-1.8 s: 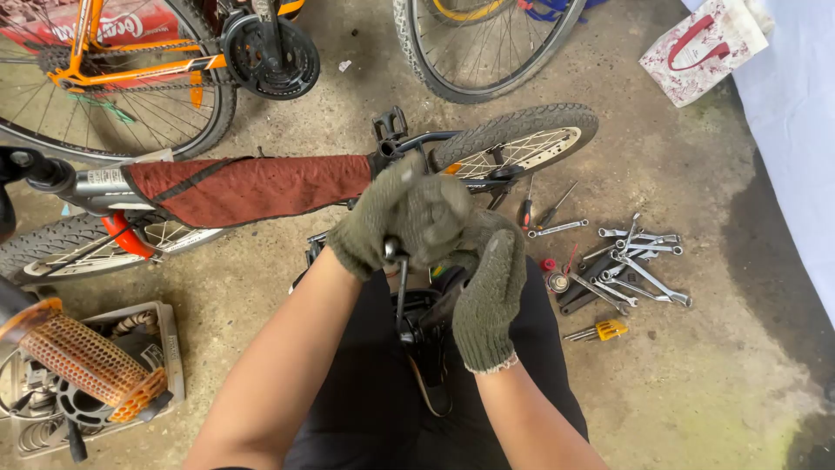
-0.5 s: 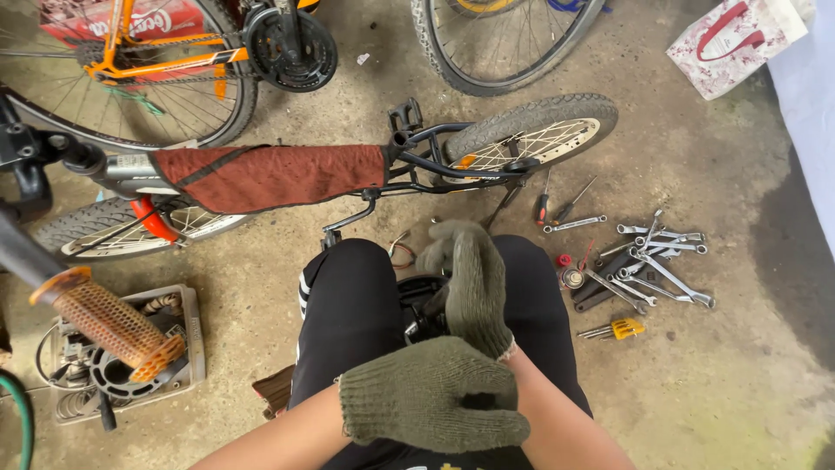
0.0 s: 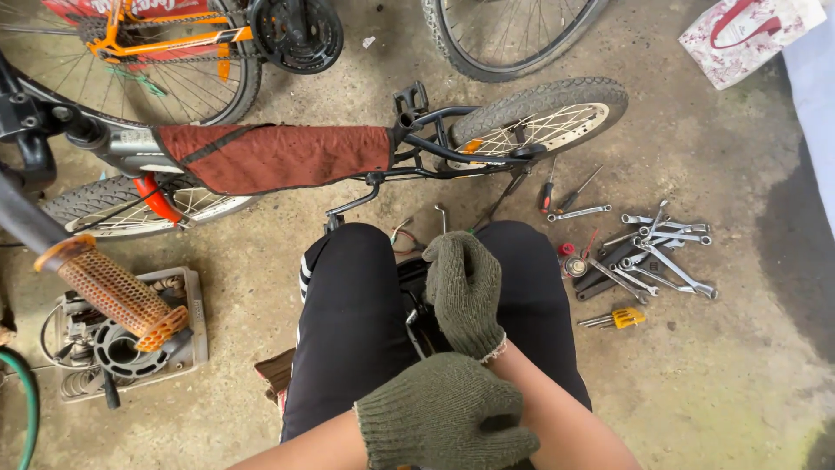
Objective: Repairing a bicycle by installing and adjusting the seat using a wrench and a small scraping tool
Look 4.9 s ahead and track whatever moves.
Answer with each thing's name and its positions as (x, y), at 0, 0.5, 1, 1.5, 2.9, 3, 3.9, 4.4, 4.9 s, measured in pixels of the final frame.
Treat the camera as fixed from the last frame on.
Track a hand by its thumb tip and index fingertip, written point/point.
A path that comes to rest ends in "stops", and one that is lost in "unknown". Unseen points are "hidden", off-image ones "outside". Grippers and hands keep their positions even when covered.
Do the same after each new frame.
bicycle seat with post: (417, 298) (414, 266) (425, 263) (423, 275) (435, 292) (435, 291) (431, 291) (430, 288) (425, 300)
silver offset ring wrench: (416, 343) (416, 329) (415, 315) (415, 300) (382, 239) (371, 216) (393, 205) stops
left hand: (518, 448)/(495, 434) (482, 315)/(478, 327) (460, 300)/(462, 325) (500, 347)/(477, 364) (410, 242)/(414, 247) (390, 227)/(391, 243) (417, 215)/(400, 213) (403, 222)/(398, 225) (404, 224)/(398, 227)
right hand: (445, 241)/(428, 258) (466, 186)/(449, 221) (478, 174)/(467, 200) (478, 178)/(471, 209) (472, 229)/(471, 236) (471, 233)/(471, 239) (435, 262)/(440, 253) (438, 253)/(444, 255) (430, 256)/(436, 254)

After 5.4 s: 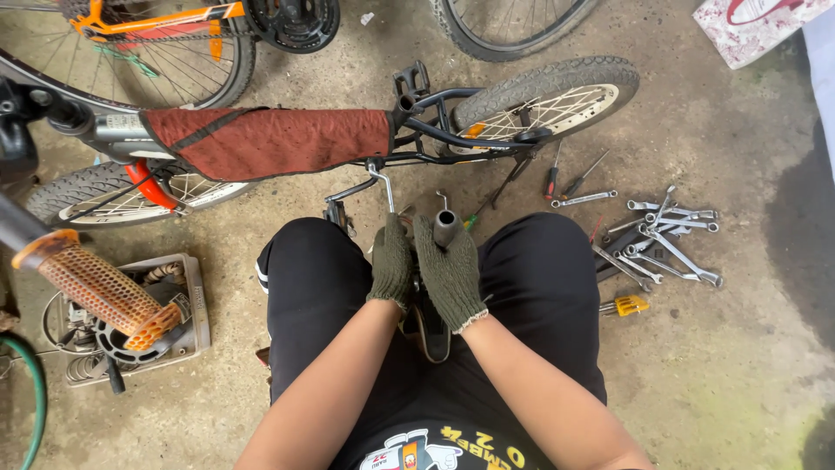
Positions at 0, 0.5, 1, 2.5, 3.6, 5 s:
bicycle seat with post: (428, 311) (429, 313) (431, 322) (432, 314) (429, 305) (450, 356)
silver offset ring wrench: (390, 206) (395, 185) (392, 204) (407, 250) (408, 245) (480, 373)
left hand: (416, 229)/(414, 239) (399, 185)/(410, 212) (406, 190)/(414, 220) (401, 152)/(422, 159) (399, 151)/(424, 160) (477, 286)/(427, 214)
right hand: (419, 224)/(423, 241) (442, 235)/(443, 238) (427, 252)/(430, 255) (450, 261)/(462, 252) (480, 178)/(485, 180) (465, 175)/(441, 186)

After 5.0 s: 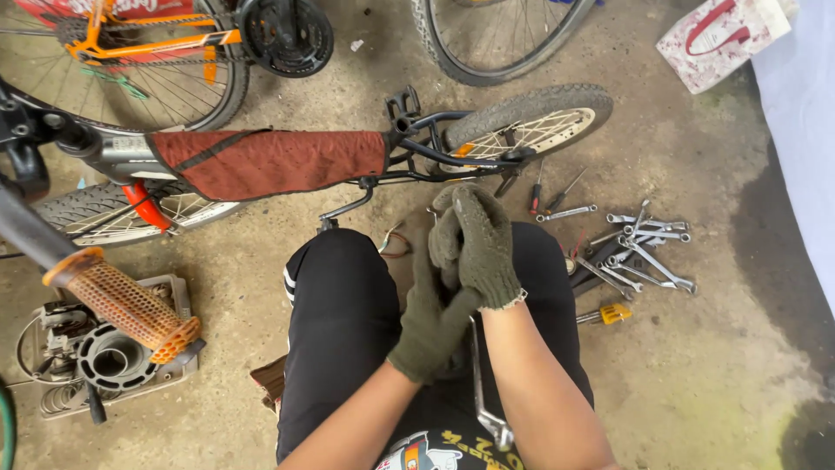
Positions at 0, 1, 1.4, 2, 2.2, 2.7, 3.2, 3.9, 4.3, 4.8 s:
bicycle seat with post: (450, 363) (439, 343) (436, 345) (435, 349) (430, 353) (431, 351) (441, 358) (401, 396) (394, 401) (399, 384)
silver offset ring wrench: (478, 379) (499, 322) (486, 299) (477, 305) (472, 308) (468, 293) (479, 277) (460, 315) (442, 307) (450, 298)
left hand: (472, 296)/(423, 231) (454, 209)/(458, 227) (431, 203)/(432, 222) (426, 176)/(441, 212) (407, 138)/(474, 163) (440, 156)/(488, 157) (439, 158)/(425, 166) (455, 300)/(447, 306) (429, 296)/(453, 316) (393, 318)/(382, 346)
right hand: (460, 194)/(439, 204) (515, 311)/(510, 326) (547, 282)/(491, 277) (487, 232)/(504, 210) (479, 239)/(503, 208) (481, 199)/(505, 177) (480, 158)/(484, 156) (449, 261)/(457, 242) (414, 242)/(429, 249) (411, 236)/(464, 249)

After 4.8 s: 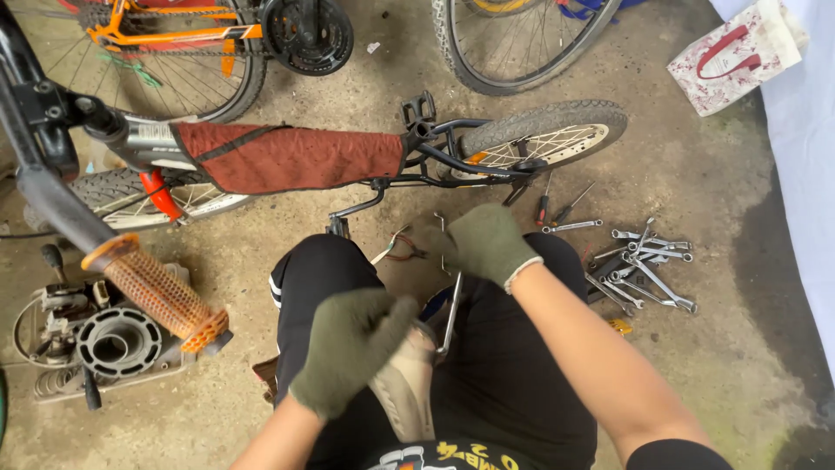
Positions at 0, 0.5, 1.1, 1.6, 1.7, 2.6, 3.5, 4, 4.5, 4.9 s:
bicycle seat with post: (407, 376) (343, 357) (378, 339) (396, 331) (404, 326) (422, 292) (398, 268) (386, 260) (422, 249) (446, 264)
silver offset ring wrench: (455, 298) (422, 329) (451, 350) (471, 372) (475, 376) (488, 347) (445, 337) (436, 315) (476, 290) (485, 307)
left hand: (407, 311)/(392, 338) (358, 247)/(366, 280) (400, 334)/(384, 290) (400, 378)/(391, 291) (406, 377)/(397, 291) (423, 333)/(423, 260) (376, 315)/(384, 237) (354, 302)/(357, 235) (395, 280)/(411, 236) (413, 289)/(428, 256)
right hand: (425, 233)/(474, 251) (452, 320)/(476, 297) (486, 348)/(498, 340) (515, 379)/(526, 388) (517, 385)/(520, 392) (526, 360)/(537, 357) (476, 356)/(477, 347) (471, 328)/(464, 312) (517, 311)/(517, 294) (516, 334)/(513, 329)

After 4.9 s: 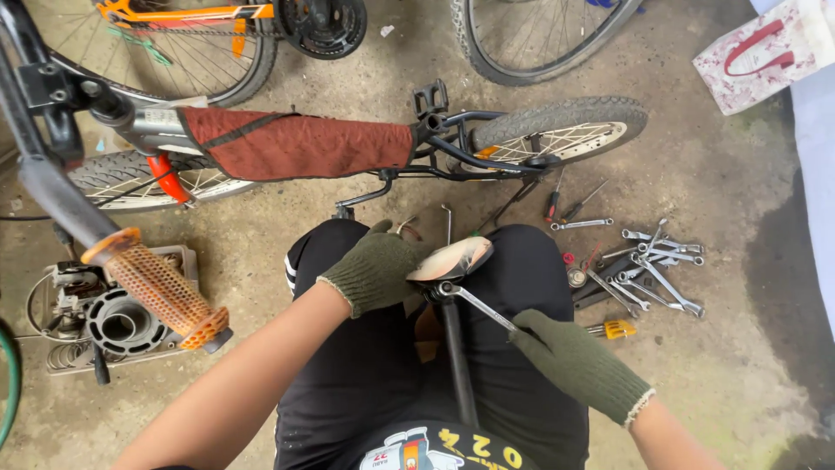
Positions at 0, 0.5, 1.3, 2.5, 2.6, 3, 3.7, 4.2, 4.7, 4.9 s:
bicycle seat with post: (449, 265) (453, 272) (459, 284) (459, 276) (459, 275) (462, 277) (466, 275) (464, 282) (466, 297) (465, 297)
silver offset ring wrench: (488, 311) (481, 324) (477, 349) (495, 327) (498, 328) (522, 318) (504, 308) (496, 321) (500, 349) (501, 352)
left hand: (415, 290)/(431, 256) (433, 302)/(437, 260) (425, 310)/(445, 256) (420, 289)/(446, 261) (425, 288)/(445, 264) (429, 290)/(444, 266) (435, 280)/(452, 250) (420, 298)/(448, 265) (424, 322)/(449, 276) (429, 331)/(446, 271)
right hand: (519, 340)/(516, 334) (517, 366)/(504, 330) (510, 392)/(494, 399) (535, 366)/(529, 340) (530, 365)/(534, 342) (562, 358)/(557, 344) (539, 324)/(538, 305) (530, 344)/(533, 326) (544, 366)/(538, 384) (544, 367)/(540, 386)

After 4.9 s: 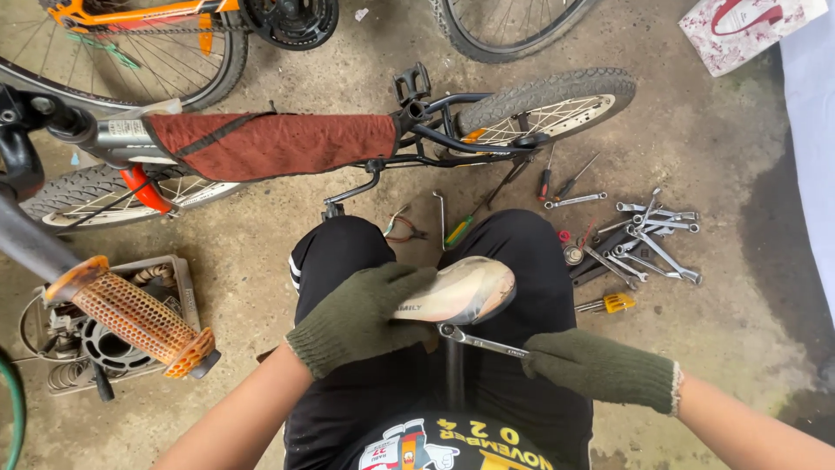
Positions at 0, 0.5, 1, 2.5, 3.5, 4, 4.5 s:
bicycle seat with post: (454, 295) (491, 251) (467, 214) (444, 187) (452, 201) (458, 212) (459, 212)
silver offset ring wrench: (496, 346) (533, 317) (484, 286) (470, 262) (489, 265) (509, 277) (504, 267)
left hand: (419, 333)/(432, 270) (487, 343)/(485, 344) (425, 283)/(432, 301) (439, 265)/(446, 286) (447, 289)/(439, 297) (446, 300)/(438, 308) (449, 300)/(440, 307)
right hand: (539, 359)/(537, 379) (569, 343)/(554, 360) (507, 334)/(500, 326) (480, 308)/(469, 303) (514, 286)/(519, 272) (543, 296)/(544, 290) (536, 289)/(532, 286)

